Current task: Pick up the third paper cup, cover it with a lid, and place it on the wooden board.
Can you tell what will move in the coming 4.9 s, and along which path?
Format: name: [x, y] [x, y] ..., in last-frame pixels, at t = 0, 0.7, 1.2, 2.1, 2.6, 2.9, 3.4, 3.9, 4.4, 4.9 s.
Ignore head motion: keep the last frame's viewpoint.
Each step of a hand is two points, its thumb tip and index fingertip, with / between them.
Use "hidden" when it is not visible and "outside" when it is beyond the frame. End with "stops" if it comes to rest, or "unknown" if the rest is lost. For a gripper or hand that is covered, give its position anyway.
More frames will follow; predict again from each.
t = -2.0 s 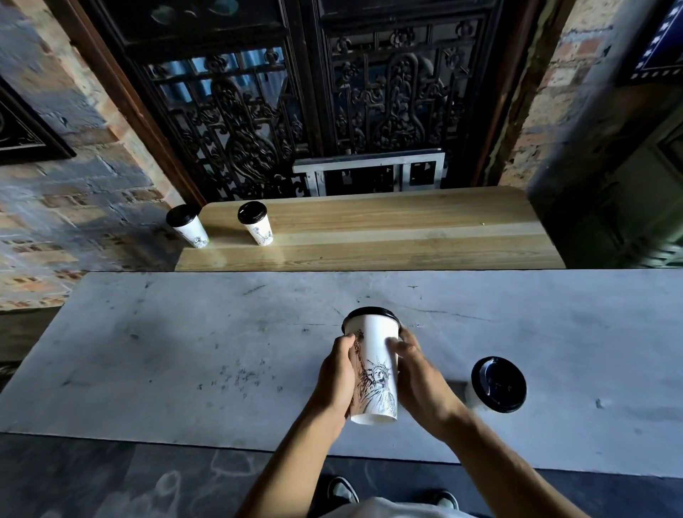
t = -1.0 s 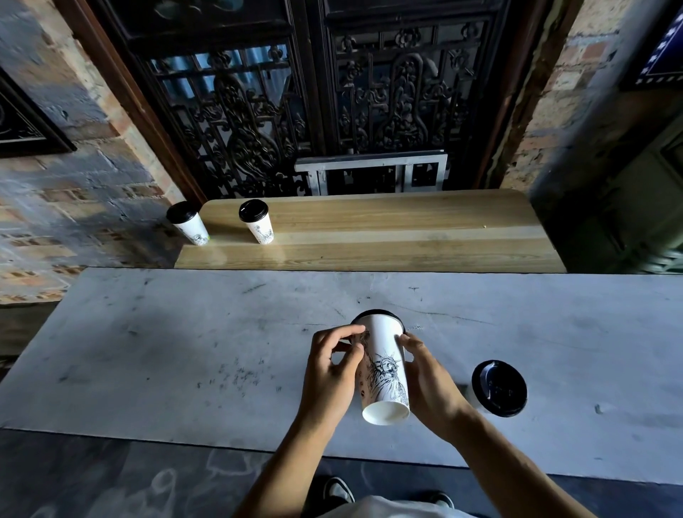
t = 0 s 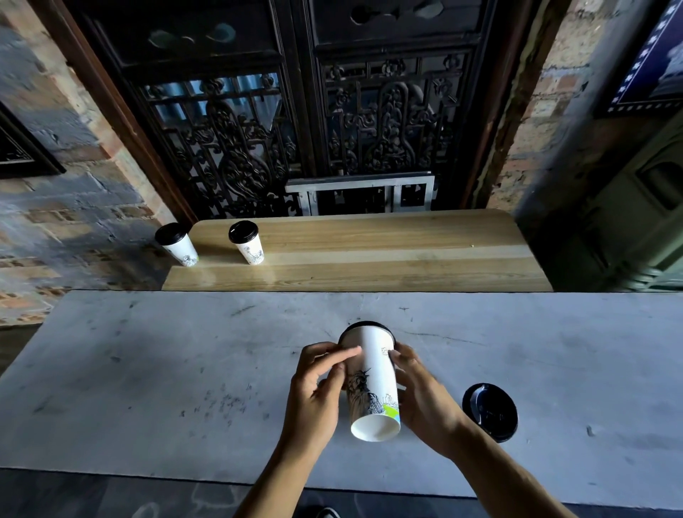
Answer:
white printed paper cup with black lid: [371, 379] [368, 374] [367, 378] [364, 371] [363, 369] [367, 370] [364, 370] [360, 370] stops
left hand: [339, 367]/[360, 350] [340, 366]/[353, 348] [334, 377]/[359, 363] [331, 378]/[345, 361] [327, 385]/[352, 359] [327, 388]/[354, 360] [344, 371]/[341, 366] [335, 370]/[335, 367] [331, 374]/[334, 355] [325, 387]/[342, 351]
right hand: [389, 355]/[378, 348] [393, 357]/[384, 340] [387, 363]/[379, 343] [388, 364]/[376, 344] [388, 370]/[379, 339] [389, 372]/[375, 341] [388, 372]/[381, 333] [384, 381]/[377, 339] [381, 367]/[374, 340] [388, 374]/[375, 340]

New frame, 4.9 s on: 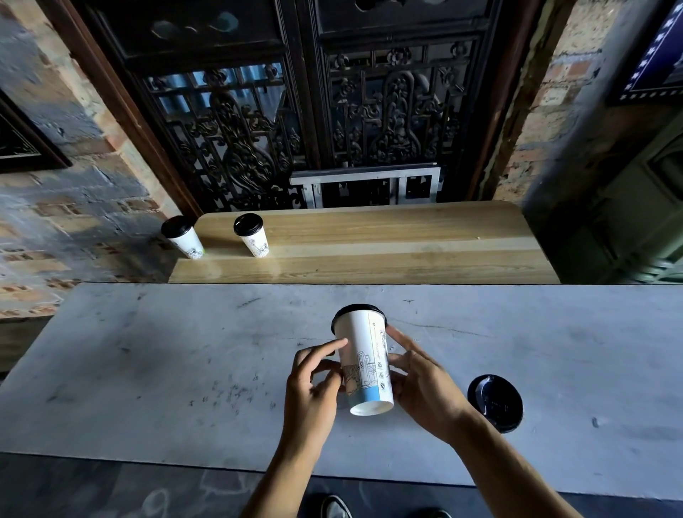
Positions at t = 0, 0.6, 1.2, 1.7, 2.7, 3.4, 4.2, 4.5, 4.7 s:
white printed paper cup with black lid: [364, 359] [364, 354] [365, 349] [359, 343] [323, 274] [337, 235] [343, 229] stops
left hand: [331, 377]/[348, 342] [342, 363]/[345, 344] [343, 363]/[343, 340] [338, 367]/[338, 345] [317, 314]/[309, 281] [342, 260]/[334, 238] [345, 255]/[337, 238] [346, 259]/[326, 238] [342, 266]/[320, 251]
right hand: [393, 365]/[380, 331] [388, 360]/[380, 337] [381, 354]/[370, 342] [382, 359]/[374, 330] [328, 309]/[341, 277] [343, 258]/[348, 237] [350, 251]/[352, 235] [350, 258]/[361, 229] [359, 265]/[371, 238]

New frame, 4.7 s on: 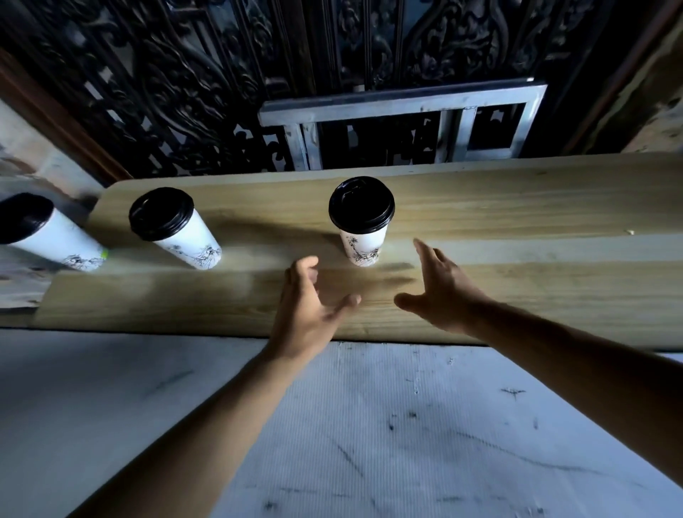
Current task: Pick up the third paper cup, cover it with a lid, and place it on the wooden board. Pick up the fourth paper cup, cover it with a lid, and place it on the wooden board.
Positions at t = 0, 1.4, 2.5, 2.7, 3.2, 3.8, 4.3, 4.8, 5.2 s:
left hand: [362, 302]/[315, 264] outside unknown
right hand: [397, 299]/[419, 238] outside unknown

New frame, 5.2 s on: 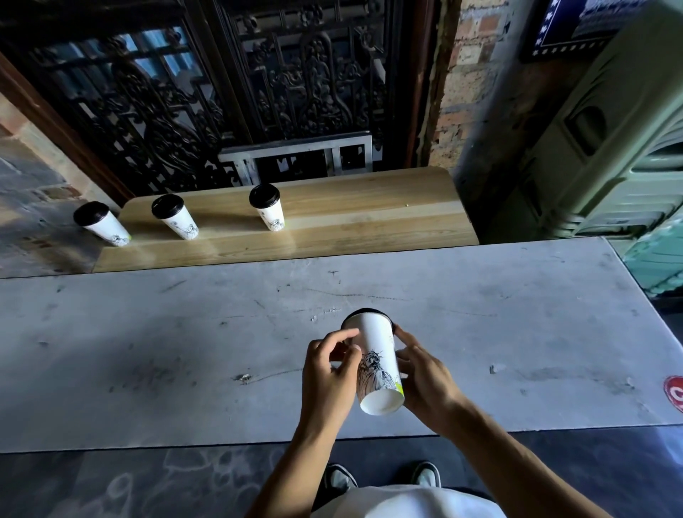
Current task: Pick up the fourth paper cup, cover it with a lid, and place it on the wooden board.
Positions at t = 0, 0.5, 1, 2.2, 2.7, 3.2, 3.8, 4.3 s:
white printed paper cup with black lid: [374, 360] [377, 353] [372, 350] [378, 348] [380, 345] [381, 347] [382, 342] [378, 336]
left hand: [353, 347]/[361, 331] [342, 353]/[360, 330] [350, 340]/[353, 336] [349, 346]/[366, 335] [358, 347]/[359, 339] [350, 364]/[367, 337] [375, 349]/[361, 345] [359, 352]/[358, 335]
right hand: [399, 353]/[386, 330] [392, 335]/[382, 324] [400, 343]/[390, 319] [402, 348]/[387, 333] [403, 333]/[390, 330] [410, 348]/[400, 312] [398, 336]/[389, 323] [399, 343]/[395, 318]

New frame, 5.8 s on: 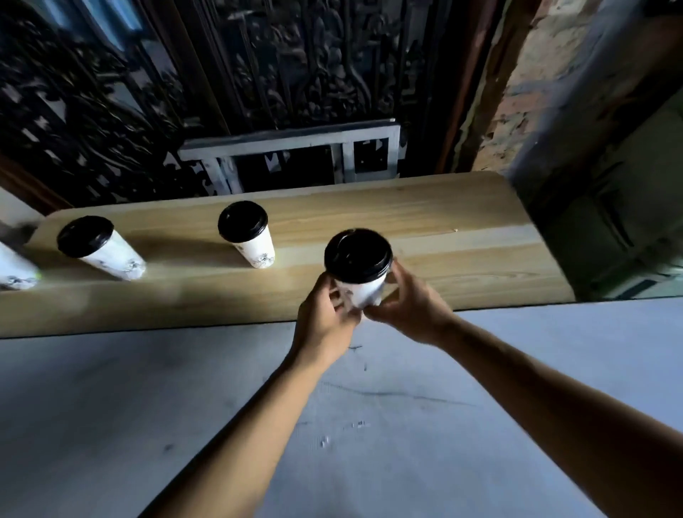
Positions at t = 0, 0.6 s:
white printed paper cup with black lid: [359, 270] [367, 221]
left hand: [359, 315]/[350, 277] [368, 253]/[353, 226]
right hand: [365, 309]/[372, 267] [370, 250]/[373, 223]

